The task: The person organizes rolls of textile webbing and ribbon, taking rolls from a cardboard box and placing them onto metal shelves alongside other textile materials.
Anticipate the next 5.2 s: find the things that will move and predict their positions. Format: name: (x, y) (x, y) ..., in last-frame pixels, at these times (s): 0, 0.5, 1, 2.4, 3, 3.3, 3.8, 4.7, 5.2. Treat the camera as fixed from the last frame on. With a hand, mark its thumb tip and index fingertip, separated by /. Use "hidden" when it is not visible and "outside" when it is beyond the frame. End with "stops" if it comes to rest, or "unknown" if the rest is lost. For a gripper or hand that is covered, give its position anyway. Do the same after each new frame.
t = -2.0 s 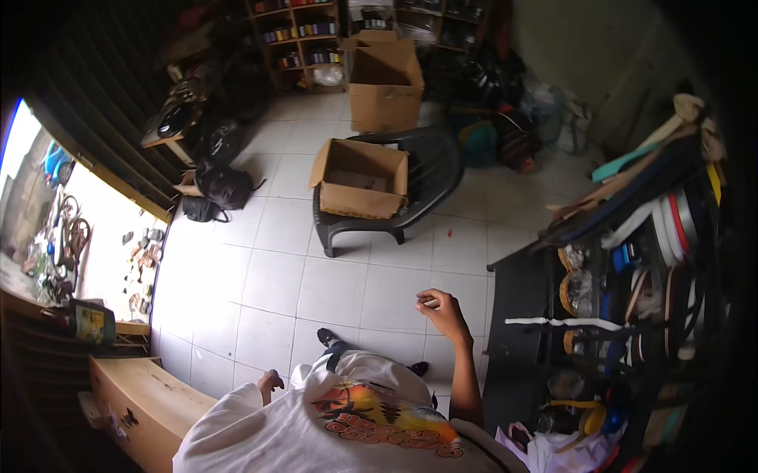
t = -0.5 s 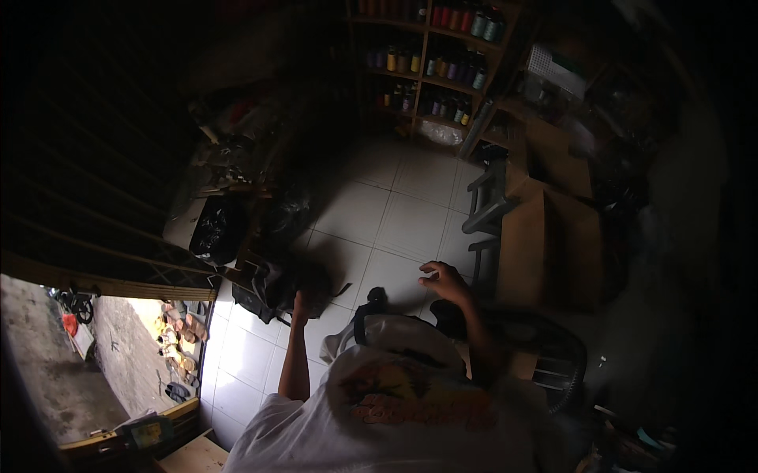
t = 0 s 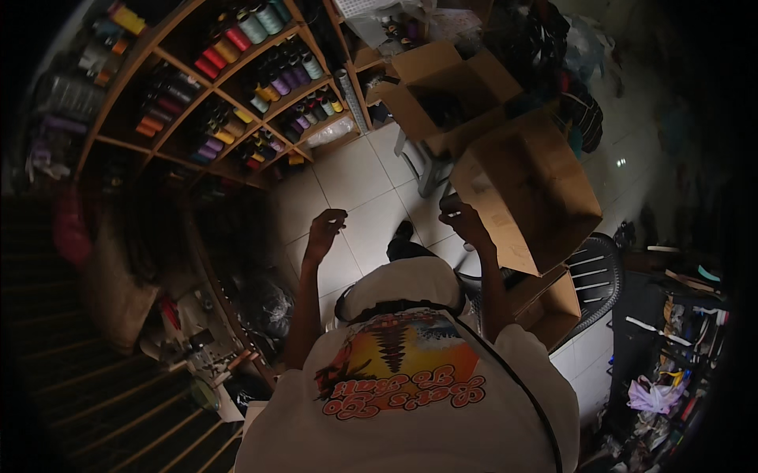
black webbing roll: hidden hidden hidden hidden (444, 42) (447, 39) (434, 134) (426, 397) (446, 461)
white webbing roll: hidden hidden hidden hidden (465, 76) (444, 78) (408, 174) (392, 402) (418, 460)
left hand: (340, 219)/(343, 216) (376, 104)/(388, 101) (426, 97)/(434, 96) (436, 100)/(449, 96) (435, 51)/(453, 32) (435, 47)/(465, 30) (420, 131)/(456, 143) (471, 424)/(468, 415) (445, 471)/outside
right hand: (440, 220)/(442, 211) (418, 125)/(421, 123) (413, 114)/(419, 116) (440, 120)/(441, 127) (471, 74)/(477, 76) (456, 64)/(459, 79) (426, 157)/(436, 174) (411, 400)/(405, 405) (435, 464)/(429, 458)

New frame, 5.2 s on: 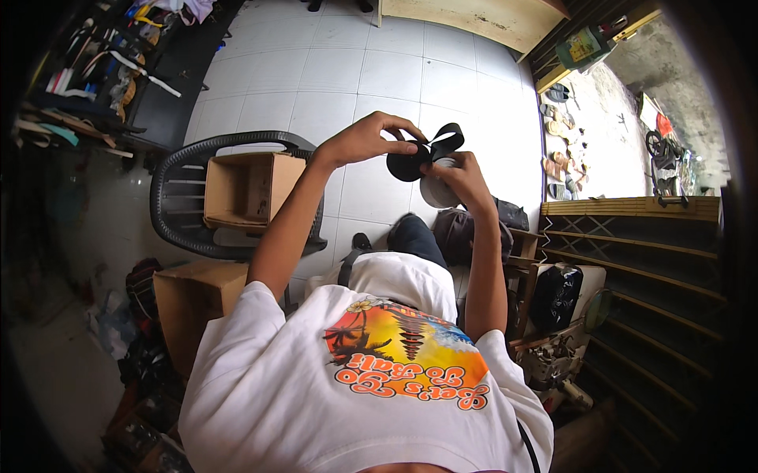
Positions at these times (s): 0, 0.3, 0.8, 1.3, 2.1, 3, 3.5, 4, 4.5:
black webbing roll: (407, 161) (413, 67) outside outside outside outside outside outside hidden
white webbing roll: (442, 184) (460, 105) outside outside outside outside outside outside outside
left hand: (415, 157)/(424, 139) (417, 64)/(422, 54) outside outside outside outside outside outside unknown
right hand: (424, 168)/(430, 168) (443, 89)/(450, 99) outside outside outside outside outside outside outside

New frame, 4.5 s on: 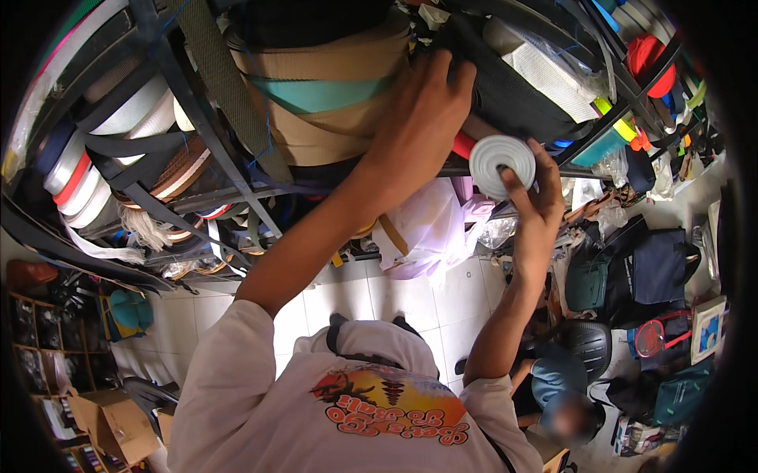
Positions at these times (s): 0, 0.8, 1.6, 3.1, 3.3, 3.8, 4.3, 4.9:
white webbing roll: (501, 166) hidden hidden hidden hidden hidden hidden (426, 95)
left hand: (442, 118)/(463, 74) (435, 54)/(444, 29) (424, 49)/(431, 19) (437, 72)/(461, 38) (428, 73)/(454, 37) (426, 82)/(449, 48) (440, 106)/(465, 57) (288, 316)/(277, 300)
right hand: (507, 172)/(527, 143) (408, 101)/(447, 76) (413, 105)/(440, 81) (416, 114)/(438, 85) (414, 116)/(438, 85) (410, 114)/(436, 89) (426, 120)/(453, 98) (308, 294)/(313, 299)

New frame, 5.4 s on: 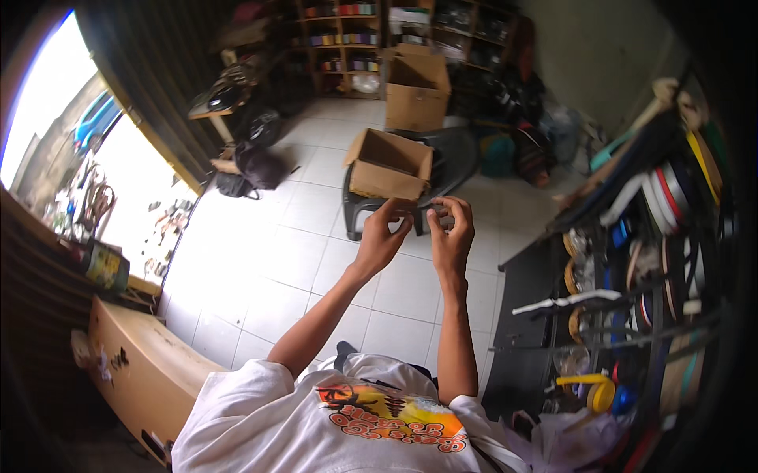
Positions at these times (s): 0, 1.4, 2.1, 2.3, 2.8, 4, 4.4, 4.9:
black webbing roll: hidden hidden hidden hidden hidden (425, 98) (424, 87) (412, 56)
left hand: (412, 220)/(415, 205) (288, 66)/(290, 65) (330, 58)/(333, 57) (333, 55)/(337, 55) (373, 46)/(376, 48) (412, 92)/(416, 94) (412, 89)/(416, 91) (414, 55)/(420, 59)
right hand: (434, 214)/(439, 203) (303, 68)/(307, 66) (345, 68)/(349, 69) (348, 64)/(351, 65) (377, 53)/(381, 55) (424, 95)/(423, 100) (426, 84)/(428, 92) (414, 53)/(415, 60)

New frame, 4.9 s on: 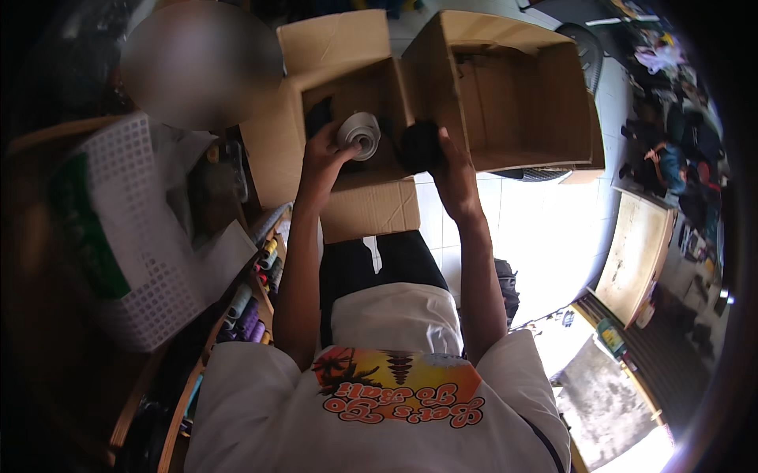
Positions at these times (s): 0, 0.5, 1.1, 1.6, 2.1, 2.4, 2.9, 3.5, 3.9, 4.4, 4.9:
silver-grey ribbon roll: (359, 136) (558, 244) (622, 293) (650, 278) (673, 259) (686, 215) (692, 158) (696, 129) hidden hidden hidden
black webbing roll: (420, 144) (555, 280) (610, 311) (638, 290) (663, 269) (682, 227) (694, 172) (698, 135) hidden hidden hidden
left hand: (360, 145)/(353, 123) (560, 254)/(562, 223) (627, 293)/(626, 286) (652, 282)/(650, 278) (675, 263)/(673, 258) (688, 218)/(688, 211) (695, 161)/(690, 151) (699, 133)/(694, 122) unknown
right hand: (440, 137)/(427, 131) (575, 275)/(564, 261) (619, 314)/(617, 301) (644, 288)/(641, 281) (669, 266)/(665, 261) (685, 222)/(682, 218) (697, 167)/(694, 164) (698, 132)/(697, 128) unknown

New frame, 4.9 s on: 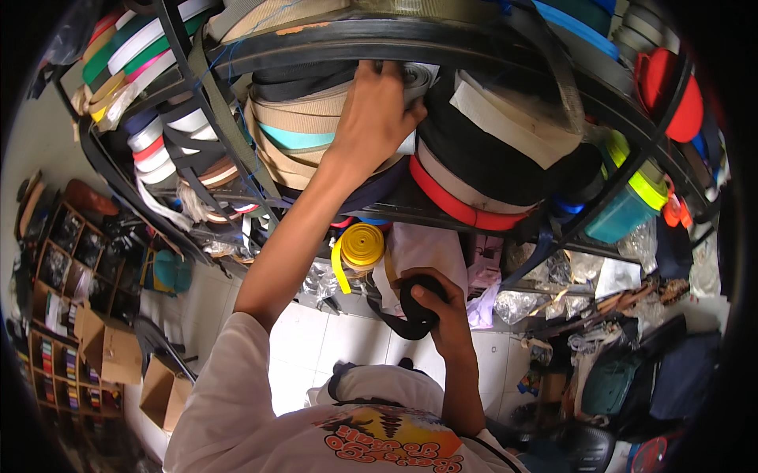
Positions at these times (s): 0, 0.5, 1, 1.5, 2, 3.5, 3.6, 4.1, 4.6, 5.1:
silver-grey ribbon roll: (416, 80) (410, 84) (401, 94) hidden hidden hidden hidden hidden hidden hidden
black webbing roll: (422, 298) (427, 242) (430, 97) (431, 71) (422, 74) hidden hidden hidden hidden hidden
left hand: (415, 104)/(398, 66) (418, 104)/(389, 69) (372, 107)/(386, 79) (380, 116)/(384, 80) (370, 113)/(376, 78) (174, 433)/(162, 426) (168, 457)/(156, 452) outside outside outside
right hand: (414, 288)/(406, 276) (411, 268)/(417, 215) (399, 96)/(452, 72) (403, 67)/(435, 47) (396, 74)/(431, 46) (174, 415)/(171, 415) (162, 439)/(160, 438) (156, 441)/(153, 439) (115, 449)/(114, 448) (92, 416)/(90, 414)

